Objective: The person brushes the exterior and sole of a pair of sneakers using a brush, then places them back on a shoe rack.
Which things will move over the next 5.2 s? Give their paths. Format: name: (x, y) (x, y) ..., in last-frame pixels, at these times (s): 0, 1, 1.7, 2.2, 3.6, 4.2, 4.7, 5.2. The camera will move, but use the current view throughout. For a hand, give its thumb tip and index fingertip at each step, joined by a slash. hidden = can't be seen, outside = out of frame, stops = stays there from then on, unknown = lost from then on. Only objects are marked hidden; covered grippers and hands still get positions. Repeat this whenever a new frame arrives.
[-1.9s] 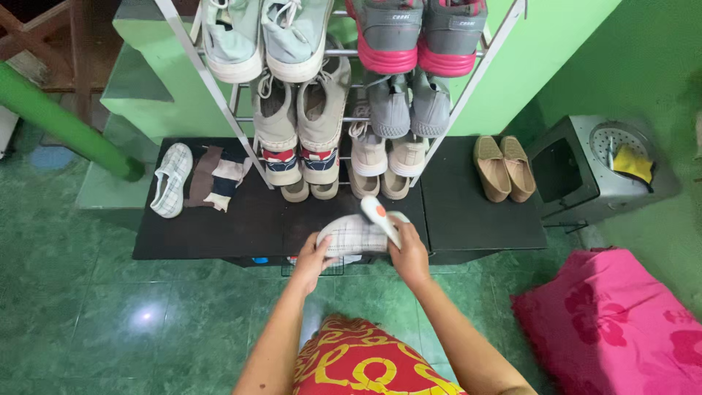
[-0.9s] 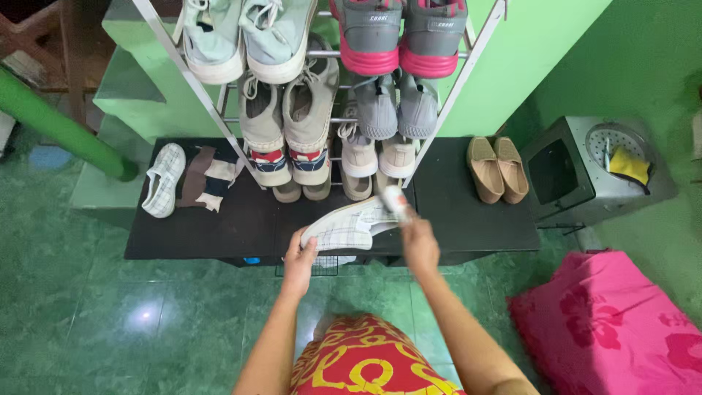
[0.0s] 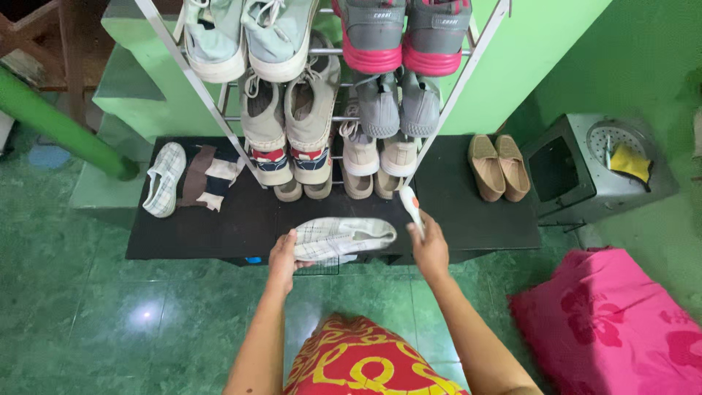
white plaid slip-on sneaker: (343, 237) (358, 241) (330, 224) (333, 226) (349, 228) (341, 231) (335, 227) (330, 234)
white shoe brush with orange spot: (414, 210) (407, 200) (406, 218) (411, 216) (360, 226) (380, 211) (337, 240) (381, 220)
left hand: (292, 231)/(303, 236) (330, 262)/(317, 224) (299, 239)/(289, 233) (300, 241)/(290, 229) (337, 243)/(334, 232) (298, 234)/(311, 231) (296, 232)/(307, 227) (289, 236)/(300, 230)
right hand: (411, 225)/(420, 211) (402, 222)/(405, 215) (408, 234)/(410, 216) (414, 231)/(418, 218) (364, 250)/(371, 232) (388, 228)/(391, 210) (348, 266)/(345, 245) (385, 238)/(391, 222)

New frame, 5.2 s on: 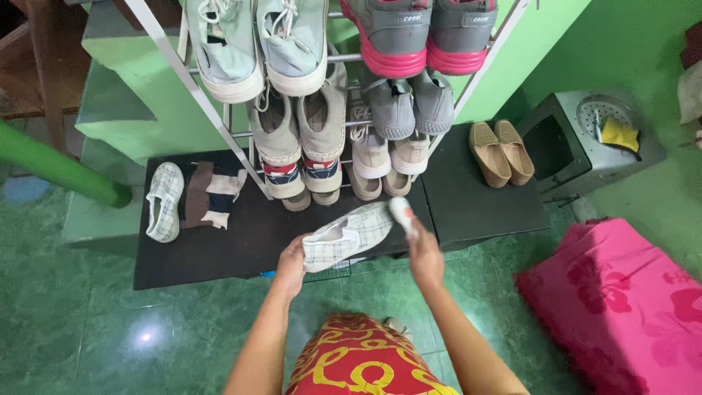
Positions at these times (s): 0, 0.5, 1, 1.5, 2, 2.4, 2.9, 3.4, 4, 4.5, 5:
white plaid slip-on sneaker: (348, 236) (357, 247) (378, 239) (390, 235) (388, 232) (385, 233) (395, 216) (379, 133) outside outside outside
white shoe brush with orange spot: (406, 219) (436, 226) (438, 225) (439, 209) (445, 205) stops
left hand: (306, 243)/(316, 236) (317, 246)/(329, 243) (353, 246)/(359, 243) (368, 247)/(373, 242) (373, 244)/(374, 241) (379, 251)/(373, 243) (402, 254)/(392, 225) (427, 278)/(374, 165) outside outside outside
right hand: (408, 236)/(412, 219) (440, 236)/(439, 234) (439, 229)/(434, 225) (438, 216)/(438, 211) (420, 227)/(419, 221) (388, 273)/(392, 240) (404, 278)/(415, 242) (435, 282)/(456, 238) (287, 12)/outside outside outside

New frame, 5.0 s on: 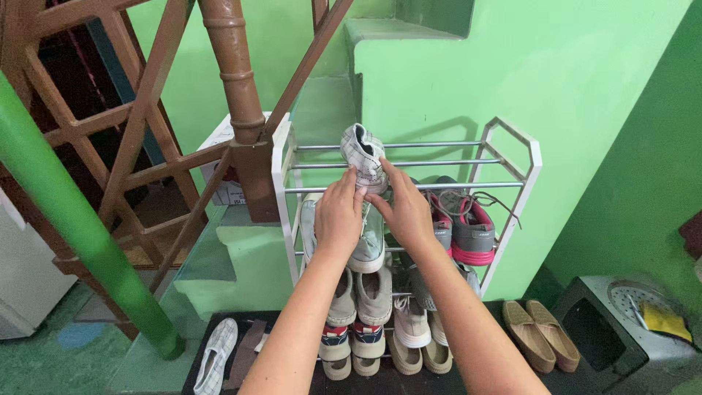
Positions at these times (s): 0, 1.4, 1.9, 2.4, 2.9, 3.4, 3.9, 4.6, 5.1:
white plaid slip-on sneaker: (364, 159) (390, 150) hidden hidden hidden hidden hidden hidden hidden
white plaid slip-on sneaker: (216, 357) (216, 357) (216, 357) (215, 369) (203, 391) outside outside outside outside
left hand: (362, 189)/(351, 167) outside outside outside outside outside outside outside outside
right hand: (367, 196)/(384, 156) outside/(246, 394) outside outside outside outside outside outside outside

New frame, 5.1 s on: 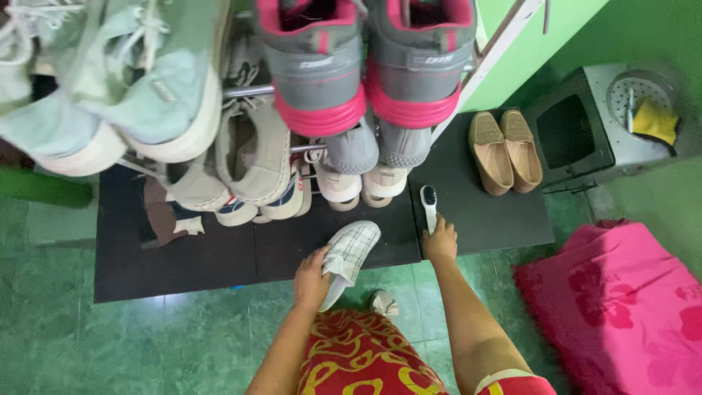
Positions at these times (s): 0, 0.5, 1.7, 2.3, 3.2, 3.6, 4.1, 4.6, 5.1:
white plaid slip-on sneaker: (347, 260) (358, 254) (303, 302) (321, 295) (318, 263) (318, 272) (318, 276) (314, 272) (312, 272)
white shoe brush with orange spot: (430, 211) (429, 215) (346, 272) (361, 266) (323, 309) (339, 283) (343, 276) (373, 246) (379, 236)
left hand: (329, 270)/(326, 246) (337, 269)/(335, 243) (302, 299)/(299, 285) (296, 285)/(299, 270) (289, 253)/(286, 245) (290, 257)/(292, 249) (292, 269)/(295, 252) (301, 270)/(296, 257) (300, 277)/(296, 265)
right hand: (424, 232)/(439, 213) (426, 229)/(436, 220) (356, 282)/(356, 258) (371, 278)/(372, 251) (349, 312)/(336, 296) (358, 294)/(352, 274) (359, 285)/(355, 265) (380, 259)/(384, 234) (383, 248)/(384, 223)

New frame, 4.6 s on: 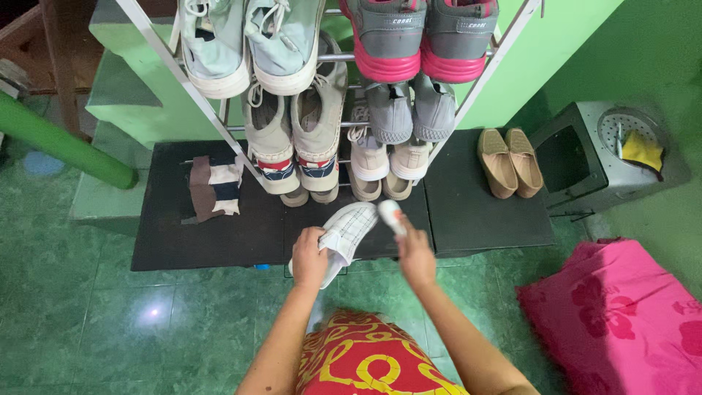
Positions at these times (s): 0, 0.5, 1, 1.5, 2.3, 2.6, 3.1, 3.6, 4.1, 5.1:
white shoe brush with orange spot: (395, 219) (401, 209) (380, 215) (361, 225) (377, 213) (373, 220) (359, 228) (370, 222) (393, 207) (361, 223)
left hand: (326, 246)/(323, 232) (325, 251)/(323, 237) (321, 246)/(319, 235) (311, 242)/(309, 232) (311, 243)/(311, 235) (303, 242)/(301, 235) (303, 243)/(302, 240) (304, 244)/(306, 239) (308, 245)/(307, 236) (342, 260)/(309, 236)
right hand: (398, 238)/(403, 215) (402, 226)/(404, 203) (385, 234)/(388, 211) (378, 238)/(378, 216) (389, 231)/(391, 209) (385, 237)/(386, 213) (375, 249)/(371, 225) (381, 241)/(379, 218) (393, 228)/(396, 205) (362, 244)/(369, 222)

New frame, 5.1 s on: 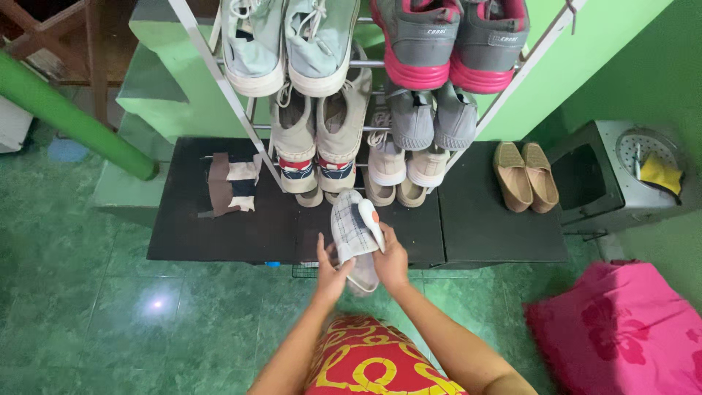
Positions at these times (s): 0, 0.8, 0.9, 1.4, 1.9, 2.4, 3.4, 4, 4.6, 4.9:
white plaid slip-on sneaker: (354, 239) (357, 231) (364, 230) (365, 230) (356, 233) (353, 229) (350, 241) (369, 249) (354, 245) (351, 236)
white shoe brush with orange spot: (372, 224) (359, 231) (343, 245) (352, 239) (381, 226) (390, 218) (413, 219) (385, 211) (362, 232) (359, 225)
left hand: (351, 260)/(319, 235) (331, 246)/(327, 237) (329, 246)/(323, 232) (330, 244)/(327, 232) (324, 245)/(321, 233) (322, 241)/(318, 230) (312, 253)/(313, 243) (349, 270)/(333, 240) (351, 248)/(338, 226) (336, 238)/(327, 216)
right hand: (372, 245)/(380, 224) (360, 256)/(369, 225) (351, 265)/(350, 239) (365, 260)/(364, 236) (386, 249)/(386, 225) (385, 245)/(386, 222) (399, 239)/(422, 216) (377, 230)/(391, 213) (362, 255)/(371, 225) (366, 240)/(366, 218)

